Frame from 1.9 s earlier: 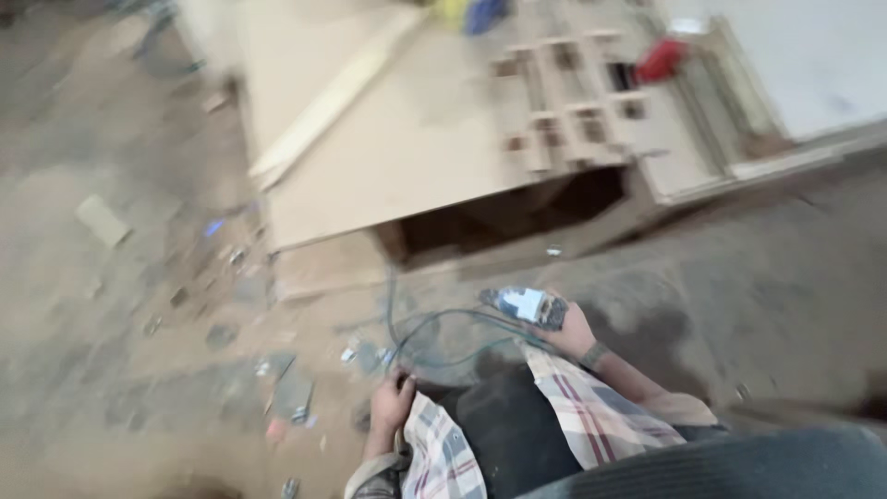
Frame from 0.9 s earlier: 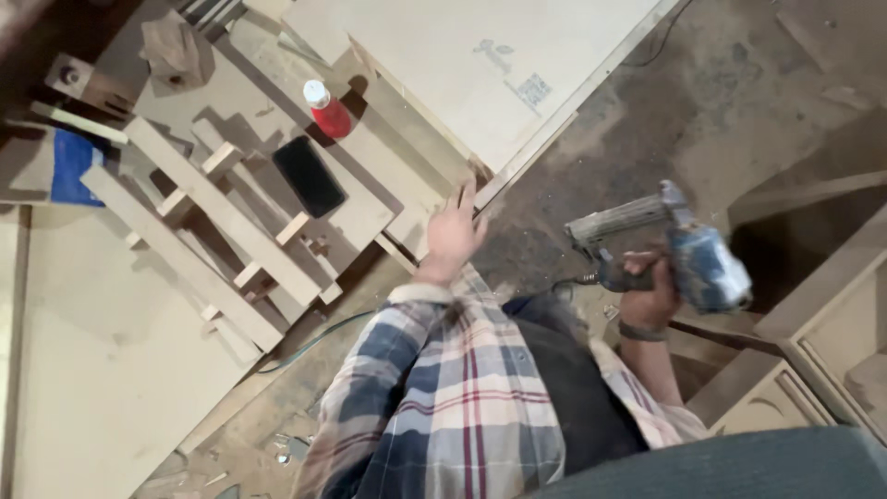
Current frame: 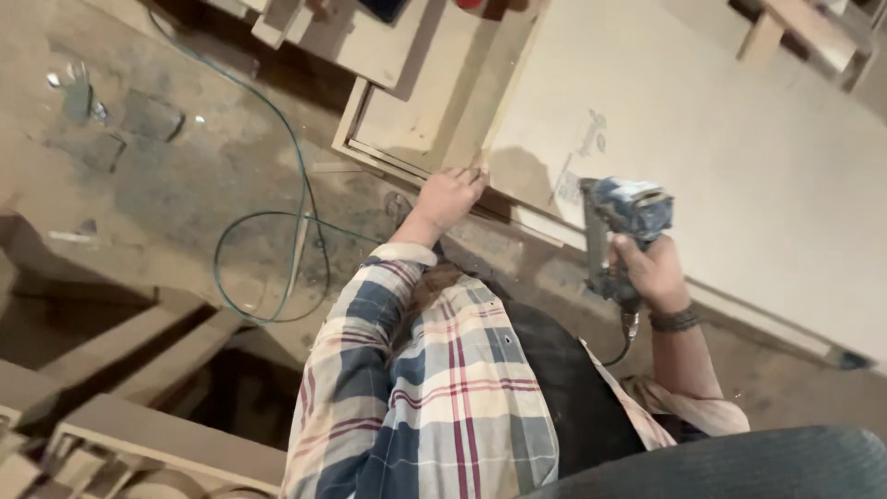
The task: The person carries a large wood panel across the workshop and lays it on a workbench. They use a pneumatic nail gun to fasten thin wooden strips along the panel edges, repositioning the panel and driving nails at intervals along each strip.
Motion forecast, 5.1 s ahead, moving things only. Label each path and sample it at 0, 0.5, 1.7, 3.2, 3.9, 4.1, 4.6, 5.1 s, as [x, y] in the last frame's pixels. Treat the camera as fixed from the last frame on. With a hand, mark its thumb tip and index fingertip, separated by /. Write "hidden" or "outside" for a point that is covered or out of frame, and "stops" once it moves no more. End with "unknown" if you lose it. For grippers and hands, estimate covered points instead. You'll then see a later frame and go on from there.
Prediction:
blue pneumatic nail gun: [626, 225] [589, 219] [566, 212] [615, 221] [614, 225] [613, 230] [645, 168] outside
teal air hose: [294, 222] [312, 237] stops
large pale wood panel: [700, 166] [635, 117] [601, 109] [659, 105] [669, 90] [662, 91] [662, 62] [656, 61]
left hand: [472, 189]/[482, 173] [494, 195]/[496, 185] [494, 223]/[496, 213] [535, 105]/[524, 93] [571, 55]/[564, 80] [573, 71]/[569, 87] [574, 77]/[561, 40] [564, 81]/[565, 27]
right hand: [618, 236]/[612, 250] [592, 243]/[591, 248] [571, 238]/[569, 226] [613, 250]/[613, 233] [611, 247]/[619, 226] [607, 246]/[613, 234] [637, 182]/[635, 194] outside/[643, 18]

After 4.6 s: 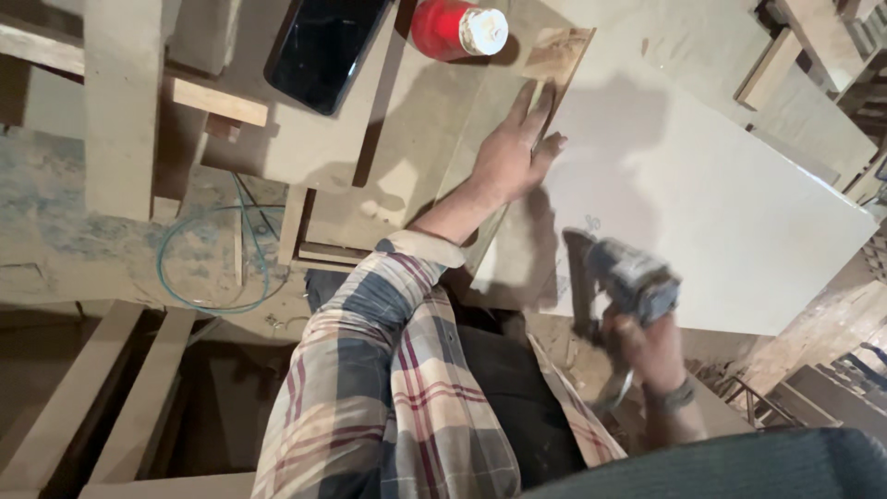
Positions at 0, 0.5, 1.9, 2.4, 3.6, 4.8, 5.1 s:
blue pneumatic nail gun: [626, 281] [680, 91] [671, 79] [674, 93] [633, 173] [553, 278] [642, 269]
large pale wood panel: [672, 208] [667, 219] [661, 204] [652, 217] [637, 198] stops
left hand: [558, 144]/[546, 85] [547, 148]/[554, 80] [556, 137]/[563, 71] [549, 132]/[542, 151] [520, 232]/[496, 192] [475, 293]/[469, 274] [456, 284]/[460, 275]
right hand: [619, 316]/[611, 295] [688, 99]/[659, 118] [699, 100]/[673, 98] [687, 108]/[668, 118] [648, 196]/[634, 172] [566, 304]/[567, 273] [645, 272]/[644, 267]

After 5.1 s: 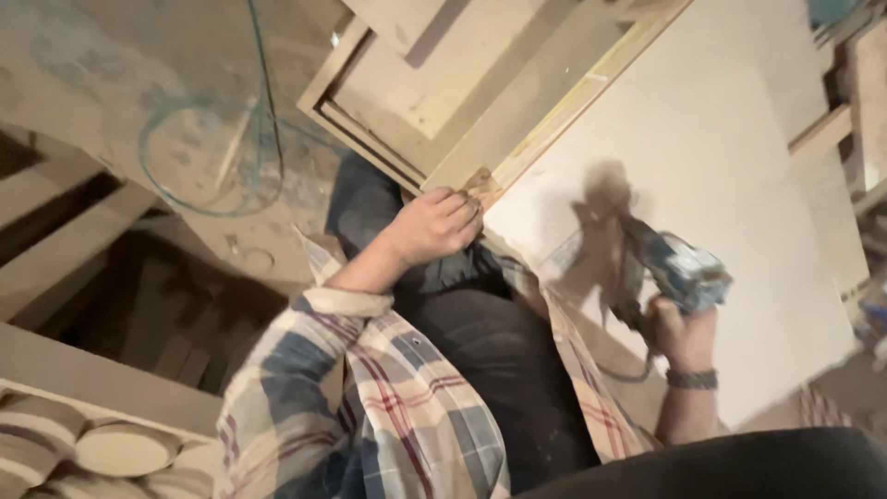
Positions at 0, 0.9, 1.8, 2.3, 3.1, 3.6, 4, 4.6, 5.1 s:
blue pneumatic nail gun: [671, 274] [660, 265] [627, 246] [627, 246] [627, 246] [611, 219] [602, 244] [612, 283] [602, 268]
teal air hose: [238, 114] [270, 243] [311, 251] [311, 251] [311, 251] [449, 255] [464, 275] [491, 334] [496, 335]
large pale wood panel: [672, 208] [682, 232] [716, 334] [716, 341] [695, 351] [645, 262] [648, 296] [584, 329] [566, 341]
left hand: [466, 226]/[474, 216] [572, 228]/[570, 222] [572, 232]/[586, 226] [564, 206]/[580, 203] [593, 238]/[589, 225] [606, 233]/[594, 210] [609, 243]/[607, 223] [630, 263]/[623, 235] [637, 267]/[624, 235]
right hand: [660, 293]/[657, 291] [632, 252]/[677, 231] [664, 293]/[690, 280] [663, 275]/[688, 267] [665, 289]/[692, 277] [590, 223]/[661, 186] [595, 229]/[658, 199] [637, 266]/[639, 235] [636, 255]/[631, 234]

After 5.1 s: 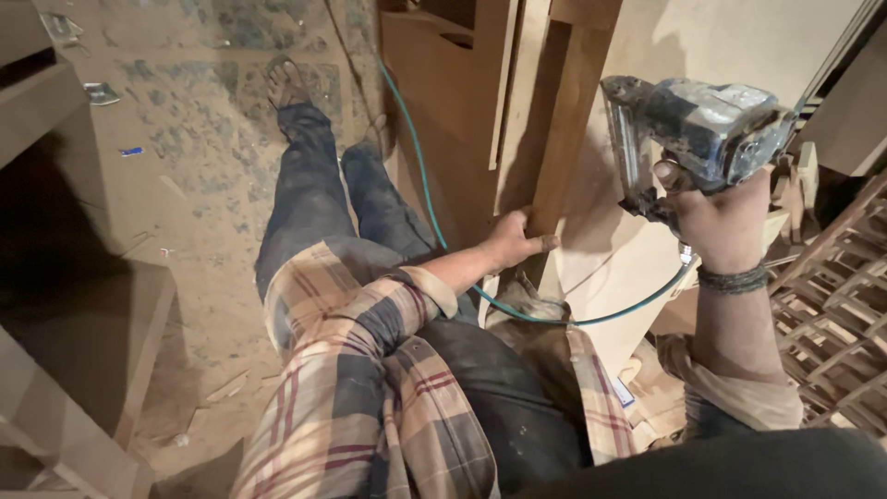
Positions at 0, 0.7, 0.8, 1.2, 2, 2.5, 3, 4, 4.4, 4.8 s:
blue pneumatic nail gun: [693, 136] [654, 204] [658, 211] [622, 259] [605, 291] [592, 308] [576, 351] [586, 351] [586, 349] [568, 376]
teal air hose: [427, 201] [428, 200] [428, 203] [437, 214] [443, 224] [454, 244] [432, 258] [434, 306] stops
large pale wood panel: [665, 166] [598, 281] stops
left hand: [559, 242]/[550, 215] [550, 240]/[547, 211] [549, 240]/[545, 212] [539, 268]/[536, 240] [527, 281]/[526, 258] [508, 304]/[511, 281] [512, 310]/[503, 289] [532, 324]/[529, 299] [532, 320]/[528, 297] [518, 342]/[514, 323]
right hand: [669, 175]/[680, 149] [646, 239]/[652, 209] [643, 244]/[655, 208] [607, 286]/[615, 256] [589, 313]/[595, 286] [569, 325]/[578, 301] [559, 362]/[570, 344] [580, 358]/[582, 335] [588, 367]/[590, 340] [561, 389]/[566, 365]

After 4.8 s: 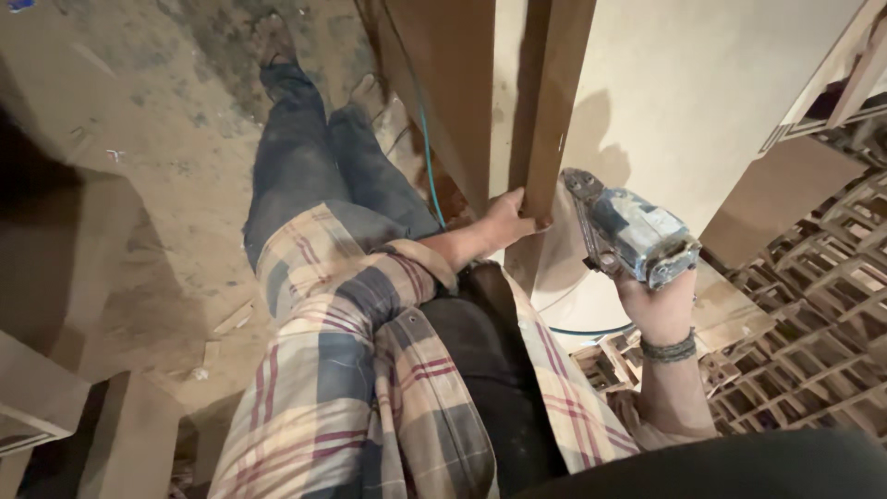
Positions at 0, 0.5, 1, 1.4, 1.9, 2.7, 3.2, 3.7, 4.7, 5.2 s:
blue pneumatic nail gun: [632, 233] [629, 232] [603, 266] [609, 258] [600, 309] [589, 280] [589, 280] [589, 280] [603, 299] [564, 322]
teal air hose: [427, 152] [426, 158] [436, 180] [432, 195] [429, 213] [438, 243] [438, 243] [438, 243] [436, 258] [432, 273]
large pale wood panel: [672, 104] [672, 104] [672, 104] [672, 104] [615, 220] [583, 303] [576, 307] [572, 321] [589, 263] [593, 244]
left hand: [550, 223]/[544, 203] [551, 212]/[543, 193] [537, 258]/[527, 224] [548, 250]/[534, 218] [534, 244]/[535, 217] [523, 278]/[520, 283] [530, 291]/[534, 275] [512, 279]/[518, 256] [521, 277]/[523, 255] [524, 285]/[524, 264]
right hand: [617, 262]/[625, 226] [623, 266]/[629, 222] [594, 290]/[598, 260] [611, 279]/[606, 251] [581, 311]/[589, 306] [507, 297]/[542, 283] [509, 297]/[557, 285] [505, 293]/[545, 282] [580, 302]/[609, 274] [580, 328]/[562, 300]

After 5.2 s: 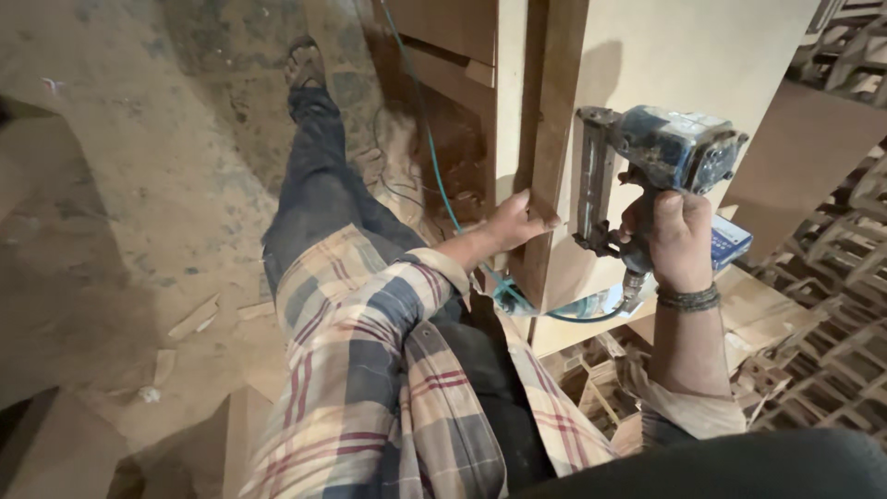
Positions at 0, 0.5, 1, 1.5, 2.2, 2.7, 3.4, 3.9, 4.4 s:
blue pneumatic nail gun: [657, 164] [646, 198] [636, 229] [614, 275] [602, 310] [594, 321] [575, 354] [500, 359] [493, 360]
teal air hose: [437, 173] [434, 181] [432, 182] [434, 197] [433, 191] [438, 191] [432, 194] [401, 295] [370, 397]
large pale wood panel: [672, 83] [656, 222] stops
left hand: [555, 225]/[552, 203] [563, 231]/[530, 184] [558, 245]/[525, 196] [547, 264]/[541, 242] [554, 218]/[521, 165] [552, 234]/[520, 183] [538, 239]/[519, 195] [506, 276]/[529, 251] [556, 290]/[563, 294]
right hand: [671, 197]/[627, 190] [660, 225]/[621, 218] [649, 257]/[614, 240] [623, 300]/[599, 276] [609, 333]/[587, 313] [598, 346]/[579, 330] [568, 374]/[552, 372] [482, 366]/[463, 377] [483, 377]/[468, 380]

